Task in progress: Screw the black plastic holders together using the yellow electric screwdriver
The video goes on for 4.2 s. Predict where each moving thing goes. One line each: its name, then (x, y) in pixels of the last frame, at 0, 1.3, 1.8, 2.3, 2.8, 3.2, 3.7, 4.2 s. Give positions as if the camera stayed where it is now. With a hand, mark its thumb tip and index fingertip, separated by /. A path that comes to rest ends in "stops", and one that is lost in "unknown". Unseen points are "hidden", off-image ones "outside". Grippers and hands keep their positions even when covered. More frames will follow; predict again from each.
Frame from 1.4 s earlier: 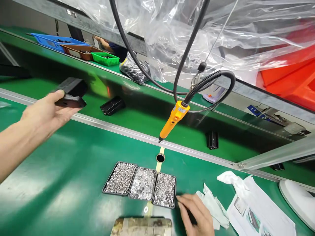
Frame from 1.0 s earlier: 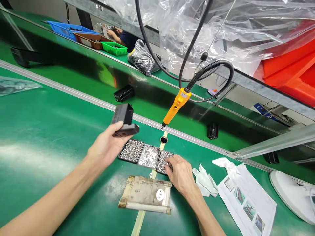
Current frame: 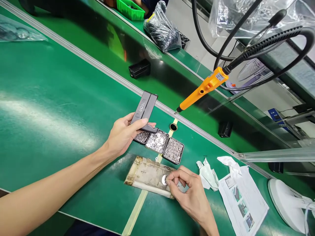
black plastic holder: (145, 111) (149, 115) (156, 125) (179, 153) (169, 183) stops
left hand: (148, 119)/(149, 112) (152, 123)/(151, 117) (153, 128)/(159, 122) (167, 158)/(168, 136) (153, 188)/(164, 163) (149, 186)/(165, 162) (150, 186)/(167, 164) (155, 142)/(155, 142)
right hand: (171, 179)/(168, 185) (173, 178)/(168, 176) (157, 147)/(157, 140) (191, 167)/(192, 145) (177, 194)/(183, 173) (179, 201)/(180, 171) (179, 197)/(180, 172) (202, 180)/(193, 162)

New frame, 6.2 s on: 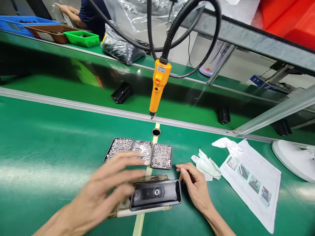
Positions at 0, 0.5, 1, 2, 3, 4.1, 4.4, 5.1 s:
black plastic holder: (156, 194) (156, 194) (156, 194) (156, 194) (156, 194) (155, 185) (163, 182) (157, 186)
yellow electric screwdriver: (158, 87) (158, 87) (158, 87) (158, 87) (183, 109) (172, 104) (164, 108) (166, 105)
small metal screw: hidden hidden hidden hidden (144, 153) (144, 127) stops
right hand: (182, 169)/(176, 167) (181, 171)/(175, 168) (182, 171)/(175, 169) (151, 104)/(165, 89) (156, 105)/(159, 119) (156, 99)/(162, 104) (150, 104)/(157, 109) (152, 101)/(158, 106)

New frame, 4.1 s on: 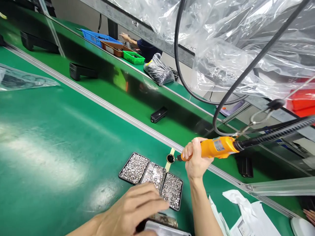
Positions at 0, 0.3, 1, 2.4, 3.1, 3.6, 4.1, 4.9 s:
black plastic holder: (165, 230) (172, 229) (165, 232) outside outside outside outside (165, 213)
yellow electric screwdriver: (209, 149) (194, 145) (198, 144) outside outside outside (197, 193) (208, 140)
white wiping cloth: (219, 220) (219, 220) (219, 220) hidden hidden hidden hidden (213, 224)
small metal screw: (174, 159) (170, 157) (170, 158) outside hidden hidden hidden hidden
left hand: outside/(171, 206) (163, 233)/(173, 218) outside/(171, 220) outside/(170, 232) outside/(166, 229) outside/(166, 230) outside/(164, 231) (176, 212)/(175, 206)
right hand: (195, 139)/(197, 143) (184, 137)/(185, 141) (186, 136)/(188, 140) (218, 227)/outside outside outside unknown

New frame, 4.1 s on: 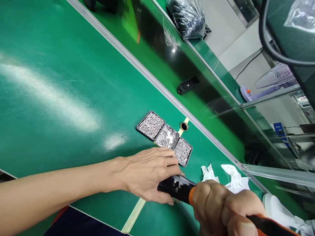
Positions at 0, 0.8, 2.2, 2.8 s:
black plastic holder: (172, 187) (189, 175) (174, 146) (172, 147)
yellow electric screwdriver: (276, 159) (298, 103) stops
white wiping cloth: hidden (209, 181) (176, 154) (179, 153)
left hand: (173, 207)/(177, 178) (199, 169)/(193, 164) (181, 142)/(184, 142) (178, 141)/(181, 140)

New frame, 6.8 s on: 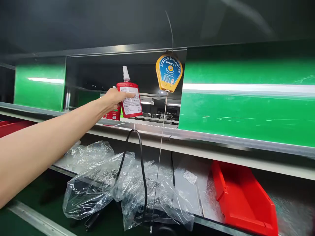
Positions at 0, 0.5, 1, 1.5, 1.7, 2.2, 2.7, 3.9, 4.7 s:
red adhesive bottle: (129, 99) (130, 192) outside hidden hidden hidden hidden hidden hidden
white bottle nozzle cap: (126, 73) (142, 180) outside hidden hidden hidden hidden outside outside

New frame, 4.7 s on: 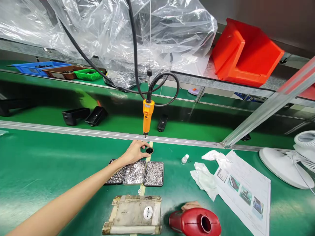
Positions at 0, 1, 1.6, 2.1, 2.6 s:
red adhesive bottle: (197, 222) outside outside outside outside
small round dark glue cup: (149, 151) outside outside outside outside
left hand: (150, 155)/(150, 148) outside outside outside outside
right hand: outside/(185, 209) outside outside outside outside

